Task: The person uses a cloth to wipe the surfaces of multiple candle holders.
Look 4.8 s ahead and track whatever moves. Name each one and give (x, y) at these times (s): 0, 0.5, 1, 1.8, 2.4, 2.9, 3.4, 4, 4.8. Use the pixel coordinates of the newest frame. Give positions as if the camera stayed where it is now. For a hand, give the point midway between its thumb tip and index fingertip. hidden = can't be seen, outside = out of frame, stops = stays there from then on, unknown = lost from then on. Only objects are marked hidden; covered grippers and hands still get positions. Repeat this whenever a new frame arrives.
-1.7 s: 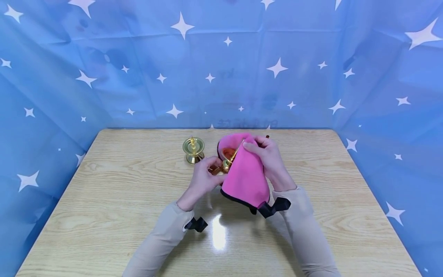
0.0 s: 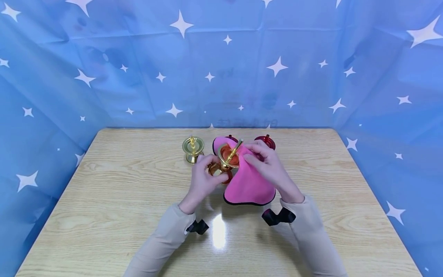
pink cloth with black trim: (247, 177) (247, 185) (244, 181) (249, 187) (248, 180) (267, 168) (247, 173) (247, 173) (243, 160)
right hand: (247, 152) (243, 160) (241, 166) (243, 168) (264, 163) (275, 141) (247, 158) (267, 149) (242, 159)

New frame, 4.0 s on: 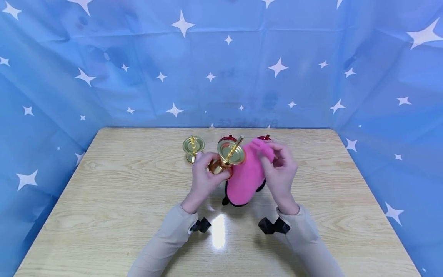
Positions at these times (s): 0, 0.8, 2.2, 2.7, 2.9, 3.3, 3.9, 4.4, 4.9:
gold candle holder: (226, 161) (223, 160) (227, 158) (232, 160) (237, 157) (240, 157) (244, 153) (236, 148) (236, 149)
pink cloth with black trim: (248, 172) (244, 160) (246, 186) (247, 190) (249, 188) (250, 187) (252, 186) (245, 189) (249, 187)
right hand: (267, 149) (243, 159) (250, 157) (253, 159) (256, 160) (257, 159) (260, 153) (253, 161) (246, 169)

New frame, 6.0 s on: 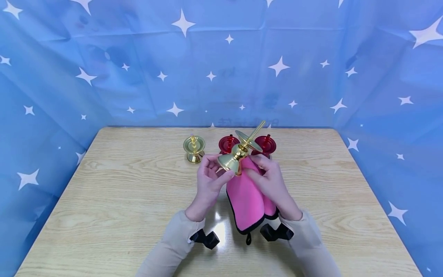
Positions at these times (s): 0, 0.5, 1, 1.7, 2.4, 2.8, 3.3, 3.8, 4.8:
gold candle holder: (239, 152) (234, 147) (233, 149) (237, 151) (229, 141) (229, 146) (230, 151) (230, 153) (206, 155)
pink cloth with black trim: (248, 195) (246, 193) (247, 189) (243, 191) (239, 190) stops
left hand: (234, 164) (230, 160) (228, 162) (230, 163) (227, 153) (231, 158) (232, 159) (233, 159) (214, 158)

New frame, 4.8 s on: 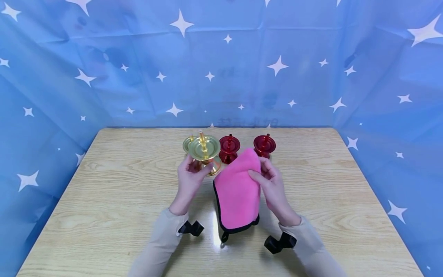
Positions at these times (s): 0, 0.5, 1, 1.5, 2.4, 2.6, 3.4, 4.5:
gold candle holder: (205, 155) (168, 152) (154, 152) (153, 153) (155, 155) (156, 155) (162, 153) (164, 154)
pink cloth with black trim: (238, 192) (263, 188) (282, 186) (295, 185) (301, 189) stops
left hand: (213, 158) (180, 157) (164, 157) (162, 157) (164, 160) (165, 160) (171, 158) (172, 159)
right hand: (255, 165) (285, 163) (304, 167) (316, 171) (324, 176) (325, 175) (320, 167) (307, 163)

